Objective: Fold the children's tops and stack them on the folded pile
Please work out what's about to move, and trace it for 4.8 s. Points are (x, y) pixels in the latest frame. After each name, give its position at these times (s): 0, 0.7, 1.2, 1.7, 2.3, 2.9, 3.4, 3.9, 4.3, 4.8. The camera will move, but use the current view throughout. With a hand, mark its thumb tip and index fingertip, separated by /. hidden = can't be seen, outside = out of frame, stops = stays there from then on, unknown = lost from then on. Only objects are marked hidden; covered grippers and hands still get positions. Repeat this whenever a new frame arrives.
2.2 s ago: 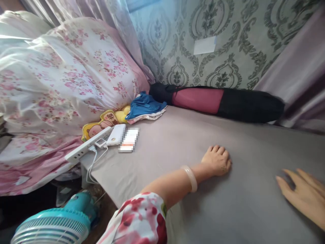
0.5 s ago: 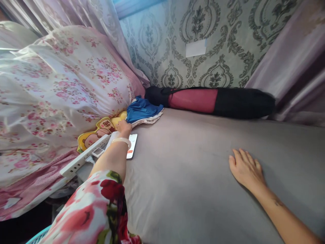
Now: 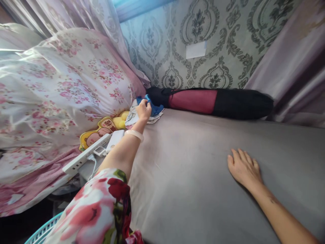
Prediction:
blue Pepsi T-shirt: (154, 107) (191, 126) (227, 139) (237, 143) (245, 169) (238, 167) (240, 164) (243, 166) (238, 164) (278, 165)
left hand: (149, 103)/(148, 102) (222, 113)/(224, 110) (267, 132)/(280, 122) (213, 119)/(212, 119) (219, 133)/(216, 138) (218, 134)/(217, 140) (218, 136)/(216, 139) (217, 146)/(210, 146) (215, 137)/(208, 137) (217, 109)/(211, 107)
right hand: (231, 157)/(233, 151) (232, 156)/(230, 151) (234, 154)/(231, 161) (262, 143)/(258, 144) (263, 160)/(267, 166) (248, 157)/(239, 153) (268, 149)/(260, 150) (268, 148)/(264, 153) (272, 158)/(269, 159) outside

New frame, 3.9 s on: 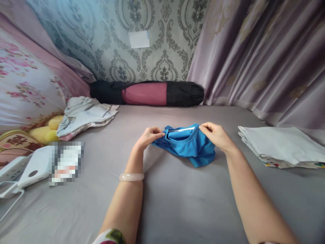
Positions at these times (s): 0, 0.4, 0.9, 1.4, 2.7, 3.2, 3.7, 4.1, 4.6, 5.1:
blue Pepsi T-shirt: (186, 145) (181, 144) (190, 137) (183, 120) (178, 97) (180, 111) (180, 108) (189, 133) hidden hidden
left hand: (166, 134)/(163, 135) (162, 126)/(159, 127) (143, 99)/(140, 97) (116, 48)/(118, 44) (136, 43)/(139, 44) (136, 44)/(143, 43) (127, 14)/outside unknown
right hand: (198, 126)/(198, 130) (201, 133)/(200, 134) (236, 104)/(228, 102) (254, 53)/(245, 59) (239, 41)/(228, 53) (241, 44)/(230, 51) outside/(269, 4) unknown

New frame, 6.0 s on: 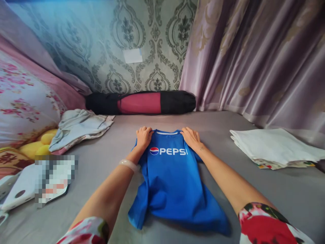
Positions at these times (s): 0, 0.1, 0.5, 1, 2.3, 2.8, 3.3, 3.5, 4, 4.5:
blue Pepsi T-shirt: (173, 180) (172, 179) (172, 174) (171, 173) (171, 172) (171, 172) (168, 172) (169, 175) (168, 174) (167, 167)
left hand: (153, 131)/(152, 132) (153, 130)/(152, 130) (154, 127)/(153, 127) (147, 132)/(143, 134) (136, 133)/(130, 136) (133, 132)/(133, 132) (135, 131)/(135, 130) (151, 128)/(152, 127) (153, 129)/(156, 128) (138, 147)/(135, 149)
right hand: (181, 133)/(182, 133) (181, 131)/(181, 132) (180, 128)/(180, 130) (192, 133)/(195, 136) (199, 131)/(201, 133) (201, 133)/(200, 131) (198, 129)/(196, 129) (181, 127)/(179, 127) (181, 128)/(177, 127) (199, 146)/(199, 151)

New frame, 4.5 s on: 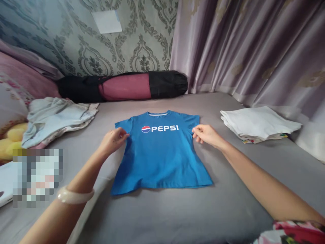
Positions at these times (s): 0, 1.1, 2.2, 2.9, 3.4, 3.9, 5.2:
left hand: (129, 135)/(126, 137) (123, 176)/(124, 175) (145, 142)/(140, 136) (162, 129)/(160, 128) (161, 128)/(156, 125) (154, 127)/(145, 123) (145, 126)/(142, 121)
right hand: (191, 129)/(191, 133) (203, 169)/(201, 162) (181, 144)/(184, 135) (165, 120)/(168, 115) (164, 117)/(169, 112) (159, 114)/(157, 114) (152, 117)/(154, 110)

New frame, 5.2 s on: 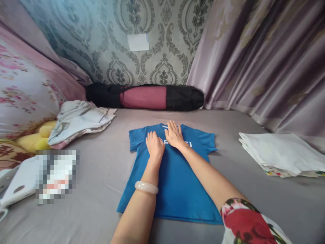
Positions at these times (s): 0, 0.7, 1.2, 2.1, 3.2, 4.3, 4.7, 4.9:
blue Pepsi T-shirt: (172, 172) (172, 172) (172, 172) (179, 174) (175, 175) (167, 170) (165, 170) (163, 172)
left hand: (158, 138)/(155, 132) (168, 141)/(166, 135) (173, 144)/(170, 139) (209, 153)/(207, 148) (193, 134)/(194, 133) (180, 140)/(185, 135) (180, 139)/(181, 133) (179, 139)/(179, 132)
right hand: (166, 130)/(168, 122) (179, 145)/(182, 136) (212, 172)/(205, 160) (215, 188)/(230, 205) (218, 203)/(205, 182) (190, 150)/(189, 142) (189, 136)/(189, 131) (190, 134)/(190, 128)

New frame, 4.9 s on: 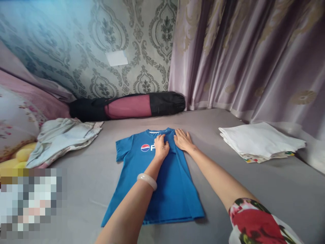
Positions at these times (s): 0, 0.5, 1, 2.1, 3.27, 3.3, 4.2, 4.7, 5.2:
left hand: (166, 141)/(165, 135) (164, 141)/(166, 134) (164, 141)/(166, 134) (164, 141)/(166, 134) (181, 147)/(175, 140) (181, 148)/(175, 140) (181, 149)/(175, 140) (180, 146)/(175, 140) (171, 141)/(169, 135)
right hand: (175, 135)/(175, 130) (169, 138)/(171, 132) (173, 144)/(171, 137) (201, 209)/(200, 195) (195, 208)/(196, 187) (196, 207)/(197, 188) (196, 204)/(192, 200) (194, 203)/(188, 207) (178, 183)/(179, 175)

